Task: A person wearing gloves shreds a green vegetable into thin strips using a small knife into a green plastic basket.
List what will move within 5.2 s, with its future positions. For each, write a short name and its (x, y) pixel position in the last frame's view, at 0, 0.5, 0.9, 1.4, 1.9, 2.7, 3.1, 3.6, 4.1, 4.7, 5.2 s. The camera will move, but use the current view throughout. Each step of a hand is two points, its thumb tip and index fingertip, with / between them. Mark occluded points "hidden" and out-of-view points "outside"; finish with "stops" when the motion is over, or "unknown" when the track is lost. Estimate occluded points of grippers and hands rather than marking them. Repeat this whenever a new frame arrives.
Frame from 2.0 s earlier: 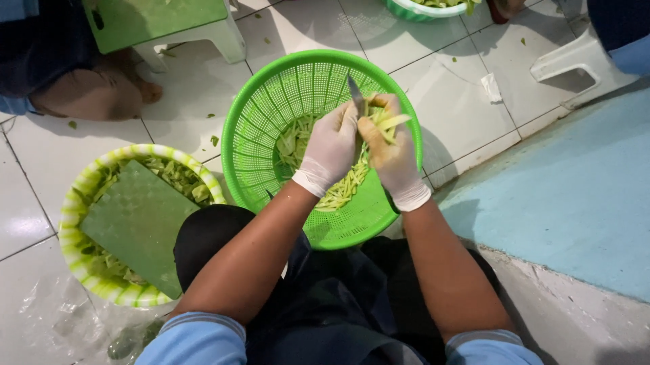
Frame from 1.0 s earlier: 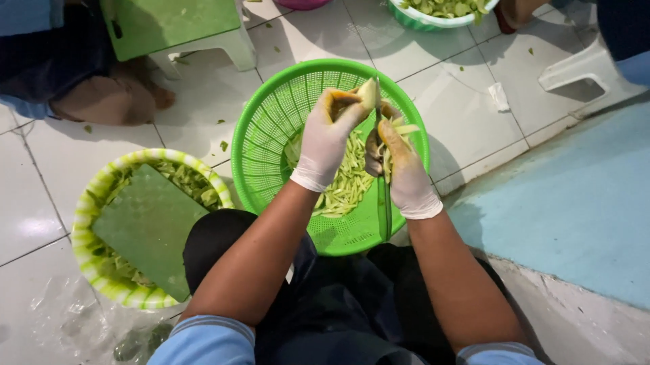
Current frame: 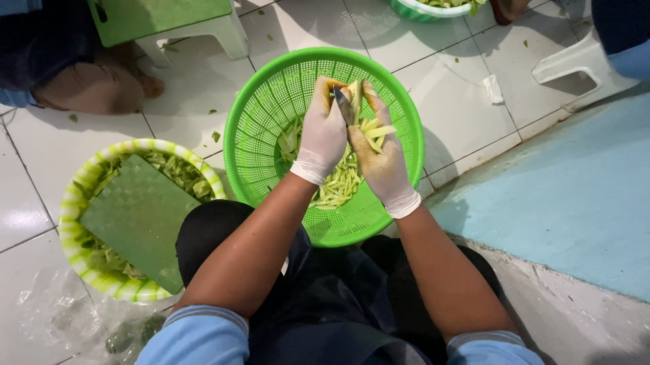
knife with green handle: (348, 117) (357, 118) (345, 126) (346, 125) (357, 116) (358, 126) (356, 145) (339, 144) stops
handful of vegetable strips: (375, 133) (379, 125) (373, 131) (370, 134) (380, 128) (380, 121) (377, 118) hidden hidden hidden hidden
left hand: (343, 90)/(348, 92) (350, 107)/(354, 110) (346, 96)/(347, 100) (342, 91)/(342, 104) (348, 100)/(353, 109) (343, 96)/(340, 113) (333, 100)/(324, 123) (321, 94)/(311, 116) (320, 92)/(310, 113) (325, 94)/(312, 116) (313, 88)/(297, 111)
right hand: (348, 125)/(363, 87) (354, 117)/(363, 103) (348, 125)/(348, 99) (348, 130)/(355, 93) (354, 118)/(363, 103) (359, 121)/(365, 117) (356, 118)/(360, 128) (392, 106)/(380, 109) (340, 162)/(340, 128) (347, 137)/(343, 129) (359, 142)/(351, 111)

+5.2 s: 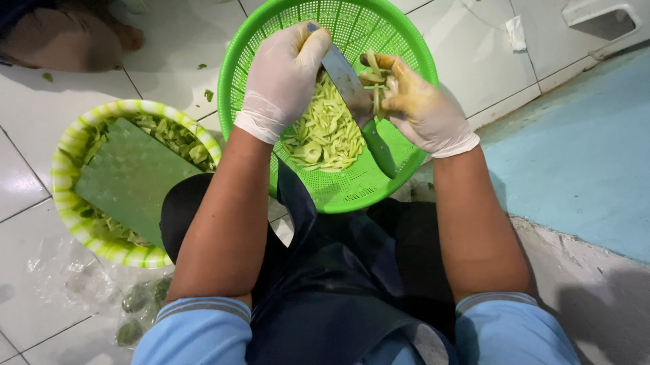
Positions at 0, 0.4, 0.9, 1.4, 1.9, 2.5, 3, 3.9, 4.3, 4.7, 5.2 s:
knife with green handle: (357, 104) (353, 107) (369, 108) (386, 84) (377, 108) (375, 83) (379, 83) (374, 79) (396, 62) (406, 60) (412, 123)
pale green vegetable piece: hidden hidden hidden (344, 56) (333, 40) (352, 52) (343, 47) (356, 64) (356, 60) (353, 61) (323, 43)
left hand: (323, 33)/(304, 63) (323, 36)/(302, 67) (344, 41)/(317, 67) (340, 12)/(361, 31) (331, 3)/outside (340, 17)/(361, 7) (341, 23)/(353, 10) (352, 37)/(369, 23) (362, 48)/(369, 39) (376, 67)/(372, 59) (320, 24)/outside
right hand: (377, 100)/(366, 62) (380, 90)/(374, 64) (382, 76)/(382, 75) (379, 86)/(381, 51) (378, 98)/(361, 42) (372, 90)/(370, 35) (383, 86)/(375, 37) (377, 80)/(368, 39) (390, 69)/(394, 32) (399, 71)/(401, 32) (397, 77)/(380, 52)

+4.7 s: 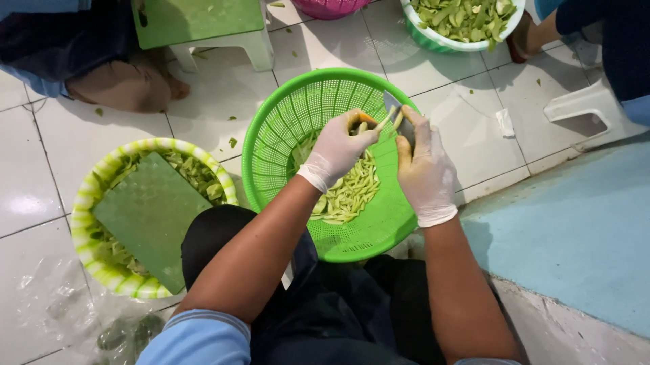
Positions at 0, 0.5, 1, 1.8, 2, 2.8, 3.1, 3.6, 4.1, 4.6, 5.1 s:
knife with green handle: (406, 132) (408, 181) (360, 163) (371, 154) (376, 156) (404, 163) (401, 164) (395, 166) (406, 179) (385, 149) (395, 163)
pale green vegetable piece: (364, 128) (342, 112) (343, 111) (358, 134) (364, 136) (376, 108) (374, 108) (377, 119) (368, 113) (366, 115) (376, 131)
left hand: (382, 134)/(379, 128) (341, 98)/(351, 75) (336, 86)/(348, 78) (365, 109)/(375, 101) (370, 111)/(378, 104) (377, 108)/(371, 103) (373, 107)/(370, 100) (377, 122)/(375, 117) (374, 116)/(372, 99) (366, 108)/(367, 99) (383, 132)/(383, 121)
right hand: (400, 139)/(403, 111) (398, 143)/(386, 124) (356, 162)/(350, 122) (372, 147)/(371, 119) (373, 143)/(372, 120) (406, 135)/(396, 116) (401, 140)/(395, 121) (395, 143)/(388, 132) (398, 142)/(392, 118) (378, 150)/(379, 116) (396, 143)/(393, 124)

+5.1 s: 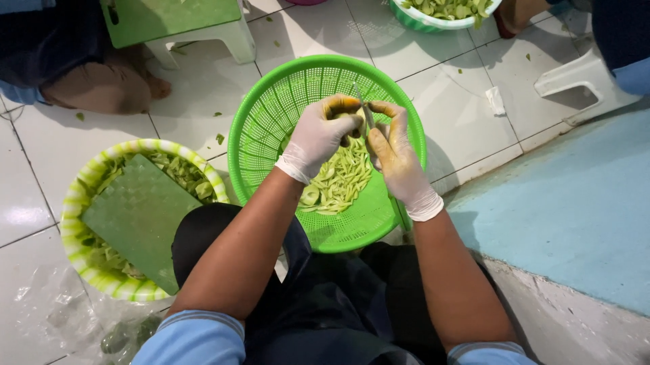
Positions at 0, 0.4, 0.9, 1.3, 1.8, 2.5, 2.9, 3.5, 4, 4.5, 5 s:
knife with green handle: (378, 152) (381, 158) (364, 140) (364, 137) (381, 165) (360, 177) (363, 174) (354, 171) (351, 164) (350, 159) (350, 159)
pale green vegetable piece: (357, 120) (358, 125) (340, 99) (346, 111) (336, 108) (322, 94) (319, 99) (324, 105) (329, 111) (330, 113) (339, 121)
left hand: (365, 121)/(364, 109) (361, 127)/(366, 112) (346, 100)/(346, 87) (350, 113)/(353, 102) (346, 114)/(354, 94) (298, 69)/(324, 58) (312, 70)/(322, 54) (316, 75)/(318, 66) (315, 82)/(326, 76) (298, 83)/(332, 80) (326, 93)/(343, 90)
right hand: (378, 131)/(373, 112) (381, 127)/(377, 110) (364, 140)/(360, 102) (362, 138)/(359, 102) (375, 133)/(367, 114) (346, 149)/(339, 114) (354, 147)/(343, 117) (343, 150)/(334, 116) (346, 146)/(337, 114) (347, 144)/(342, 119) (348, 140)/(344, 114)

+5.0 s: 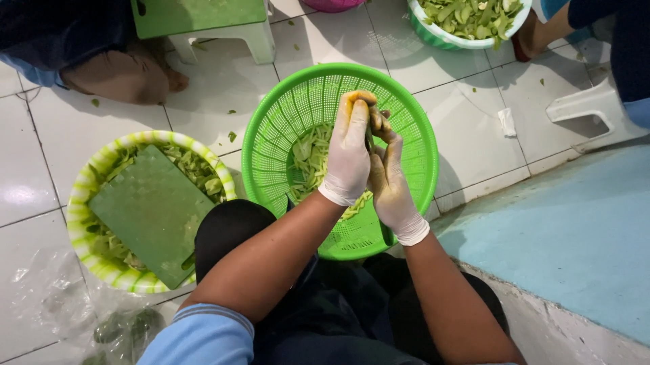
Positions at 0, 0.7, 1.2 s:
knife with green handle: (374, 170) (381, 176) (398, 180)
pale green vegetable piece: (367, 132) (373, 134) (372, 118)
left hand: (357, 104)/(374, 102) (366, 104)/(381, 89) (360, 98)/(371, 84)
right hand: (374, 151)/(372, 125) (375, 156)/(375, 136) (403, 146)/(386, 131)

